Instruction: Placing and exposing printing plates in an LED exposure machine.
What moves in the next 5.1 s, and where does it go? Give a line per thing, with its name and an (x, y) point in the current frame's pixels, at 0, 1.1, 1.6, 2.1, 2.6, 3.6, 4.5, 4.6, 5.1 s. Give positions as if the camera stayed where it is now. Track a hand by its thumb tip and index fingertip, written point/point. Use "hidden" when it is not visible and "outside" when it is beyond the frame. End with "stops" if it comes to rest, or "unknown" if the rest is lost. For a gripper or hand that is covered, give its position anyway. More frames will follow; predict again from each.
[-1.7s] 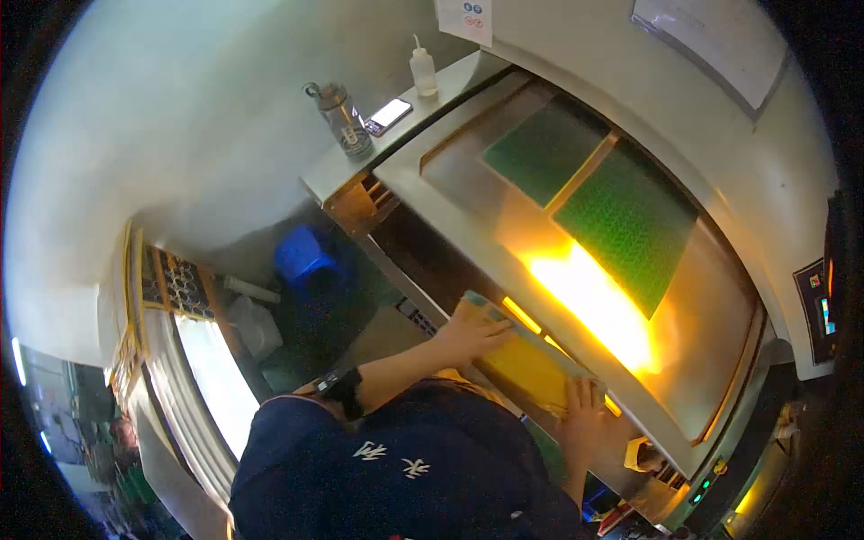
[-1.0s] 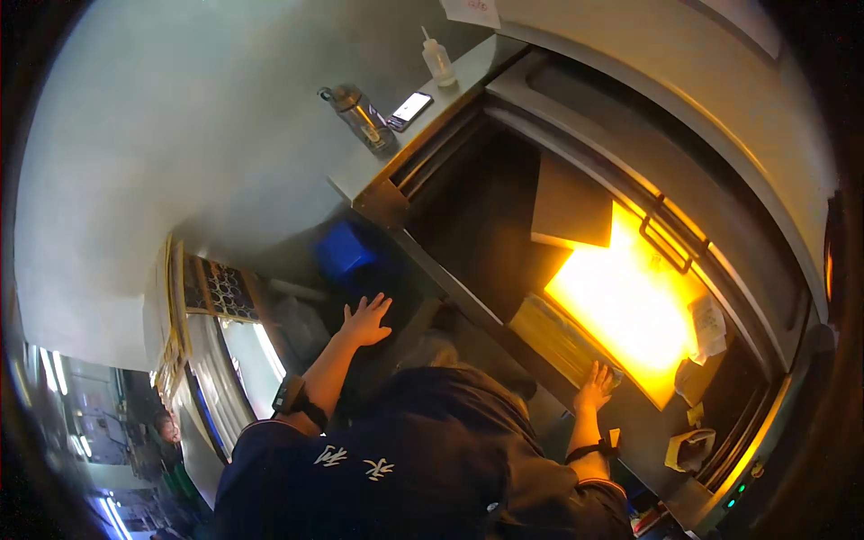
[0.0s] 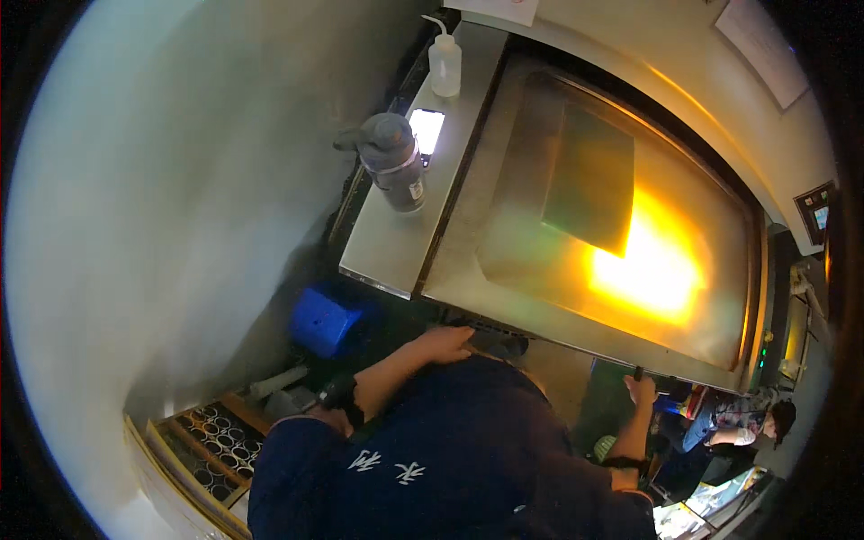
lower exposure frame with clear lid: (607, 223) (659, 178) (625, 146) (625, 146) (625, 146) (625, 146) (625, 146) (625, 146) (701, 190)
plain green plate: (591, 180) (591, 180) (605, 240) (587, 257) (620, 417) outside hidden hidden hidden
dark glossy plate: hidden hidden hidden hidden outside outside (623, 269) (622, 273) (596, 218)
left hand: (470, 354)/(474, 328) (620, 158)/(649, 99) (605, 218)/(599, 169) (519, 326)/(526, 280) (511, 360)/(543, 326) outside (581, 366)/(576, 365) (580, 343)/(579, 331) (582, 283)/(589, 264)
right hand: (631, 375)/(637, 384) (753, 311)/(775, 315) (618, 292)/(634, 293) (595, 317)/(598, 326) (562, 459)/(562, 452) (463, 537)/(463, 525) (621, 335)/(613, 332) (630, 325)/(623, 324) unknown

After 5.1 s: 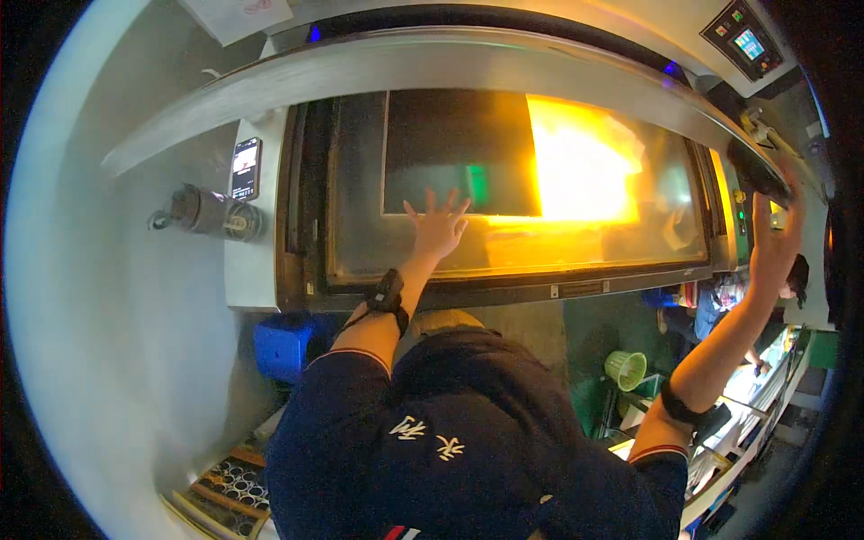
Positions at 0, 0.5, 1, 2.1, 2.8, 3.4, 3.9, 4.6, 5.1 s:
yellow squeegee with blue edge: hidden hidden hidden hidden hidden hidden hidden (516, 275) (448, 136)
lower exposure frame with clear lid: (459, 67) (489, 182) (480, 168) (497, 167) stops
dark glossy plate: (459, 153) (454, 134) stops
left hand: (467, 223)/(468, 201) (473, 328)/(474, 308) (259, 283)/(248, 272) (268, 295)/(261, 281) (450, 270)/(447, 247) (487, 283)/(482, 256) (485, 280)/(480, 252) (452, 300)/(461, 266) (397, 142)/(413, 119)
right hand: (771, 195)/(806, 190) (593, 320)/(606, 313) (574, 328)/(587, 317) (503, 203)/(527, 193) (623, 291)/(643, 287) (576, 283)/(576, 275) (579, 302)/(579, 290) (567, 286)/(557, 272) (505, 143)/(486, 124)

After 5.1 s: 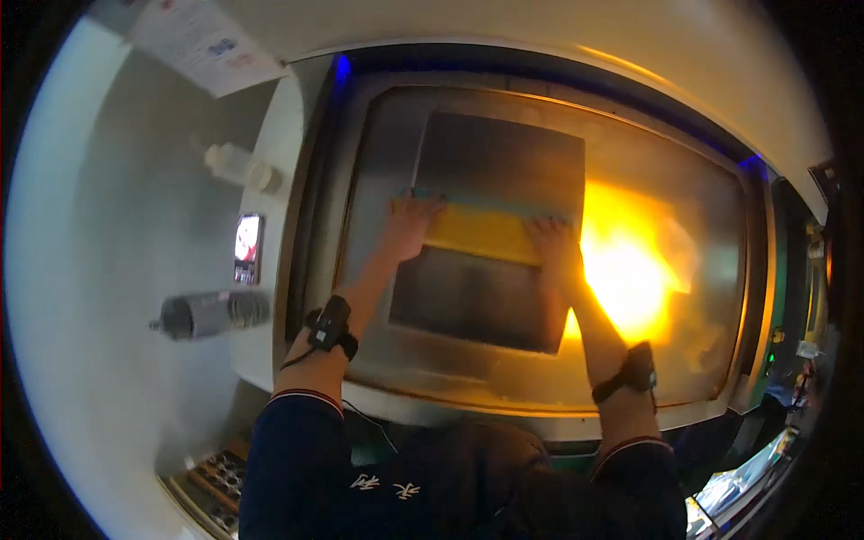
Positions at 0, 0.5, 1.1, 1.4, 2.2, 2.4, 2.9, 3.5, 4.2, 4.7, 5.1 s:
yellow squeegee with blue edge: (483, 232) (481, 126) (474, 383) (501, 396) (549, 125) (552, 151) (519, 391) (593, 390) (606, 397) (484, 359) (512, 151)
left hand: (423, 227)/(447, 200) (433, 126)/(451, 105) (407, 389)/(432, 358) (435, 397)/(460, 369) (501, 124)/(520, 103) (497, 151)/(518, 127) (446, 405)/(472, 374) (532, 417)/(554, 385) (555, 422)/(573, 393) (419, 359)/(451, 324) (450, 152)/(468, 130)
right hand: (549, 251)/(533, 223) (549, 146)/(530, 120) (520, 409)/(515, 377) (550, 411)/(546, 390) (611, 144)/(594, 120) (608, 177)/(593, 152) (553, 419)/(553, 391) (708, 361)/(724, 348) (749, 362)/(762, 366) (528, 385)/(523, 361) (564, 172)/(552, 151)

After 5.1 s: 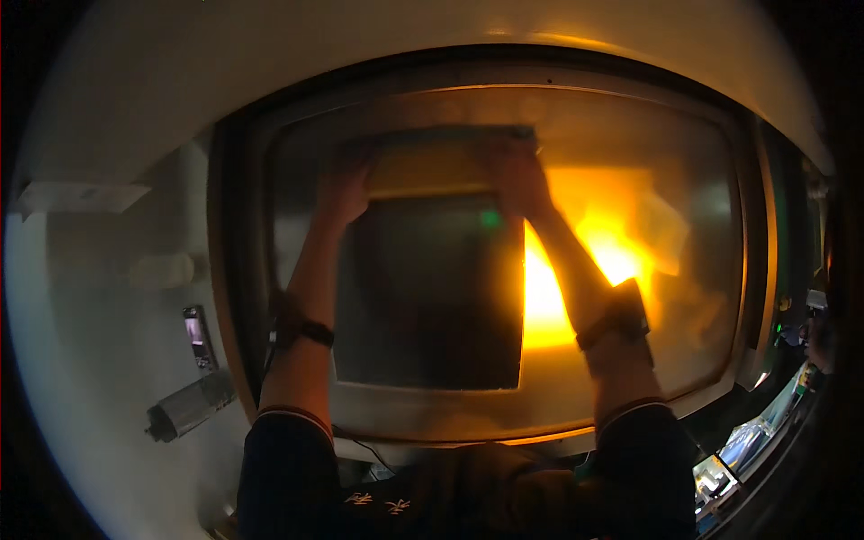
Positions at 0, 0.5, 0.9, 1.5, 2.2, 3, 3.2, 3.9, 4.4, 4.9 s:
yellow squeegee with blue edge: (432, 162) (479, 212) (483, 336) (479, 382) (439, 384) hidden hidden hidden hidden hidden
upper exposure frame with clear lid: hidden hidden hidden (493, 108) (493, 108) (446, 535) outside hidden hidden hidden
large green patterned plate: hidden hidden hidden hidden (538, 227) (538, 227) (538, 227) (539, 324) (573, 364) (595, 508)
narrow green plate: hidden hidden hidden hidden outside outside outside (361, 339) (343, 297) (447, 355)
left hand: (364, 180)/(377, 149) (413, 238)/(426, 196) (430, 365)/(444, 328) (437, 400)/(458, 374) (424, 385)/(410, 357) (337, 539)/(334, 532) outside (354, 367)/(305, 340) (303, 332)/(292, 331) (417, 336)/(415, 324)
right hand: (501, 172)/(480, 150) (555, 224)/(533, 198) (554, 356)/(543, 334) (538, 384)/(530, 376) (595, 378)/(619, 367) (598, 526)/(616, 523) outside (607, 335)/(642, 328) (614, 403)/(617, 400) (545, 512)/(541, 502)

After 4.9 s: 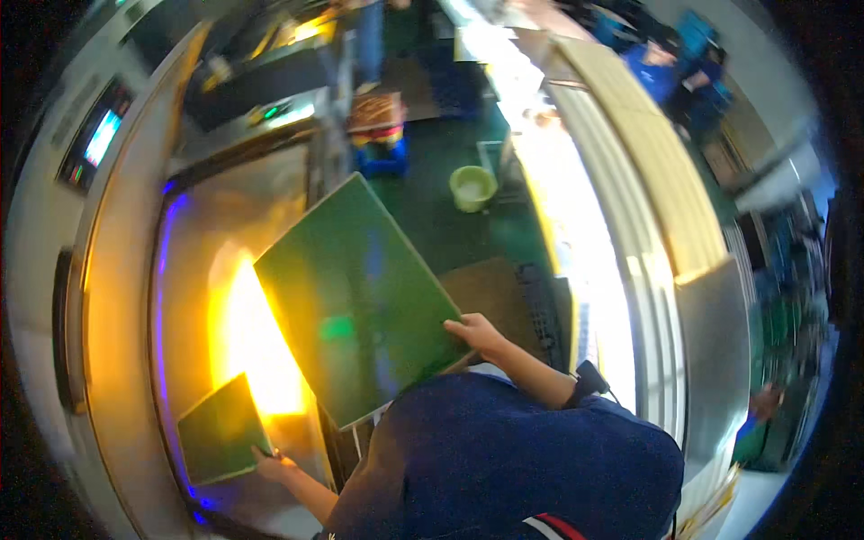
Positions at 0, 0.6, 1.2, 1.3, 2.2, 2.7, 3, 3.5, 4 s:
upper exposure frame with clear lid: (119, 283) (119, 283) (119, 283) (119, 283) (119, 283) (119, 283) (119, 283) (119, 283) (186, 423)
dark glossy plate: (713, 358) (713, 358) (713, 358) (713, 358) (682, 393) (433, 295) (276, 395) (234, 434) (257, 443)
large green patterned plate: (358, 300) (604, 190) (607, 180) (607, 180) (607, 180) (607, 180) (607, 180) hidden hidden
narrow green plate: (223, 429) (491, 231) (611, 374) (626, 388) (644, 399) (658, 407) (658, 407) hidden hidden
left hand: (255, 441)/(260, 440) (406, 312)/(398, 287) (559, 328)/(563, 297) (586, 335)/(591, 307) (620, 330)/(625, 330) (337, 390)/(340, 378) (337, 461)/(339, 461) (314, 442)/(291, 439) (305, 438)/(280, 440)
right hand: (453, 324)/(452, 327) (600, 246)/(584, 245) (600, 401)/(592, 394) (618, 408)/(608, 404) (588, 440)/(578, 428) (480, 451)/(467, 437) (370, 386)/(368, 380) (269, 362)/(248, 327) (161, 295)/(136, 289)

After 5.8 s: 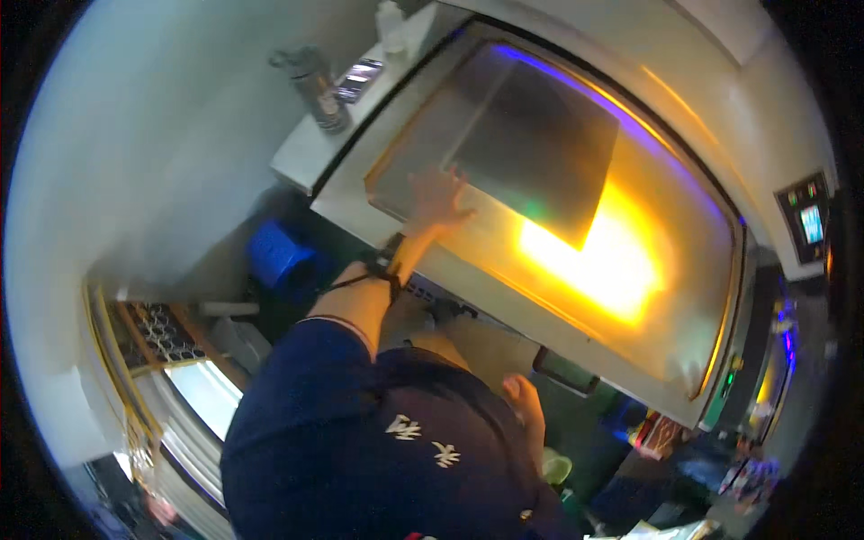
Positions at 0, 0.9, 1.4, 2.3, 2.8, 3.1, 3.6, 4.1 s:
yellow squeegee with blue edge: hidden hidden (503, 360) (509, 202) (550, 81) (541, 90) (500, 275) (558, 221)
right hand: (503, 384)/(509, 378) (480, 328)/(491, 320) (512, 401)/(516, 384) (564, 247)/(556, 217) (600, 118)/(585, 94) (599, 130)/(586, 106) (540, 290)/(544, 260) (600, 260)/(596, 232)

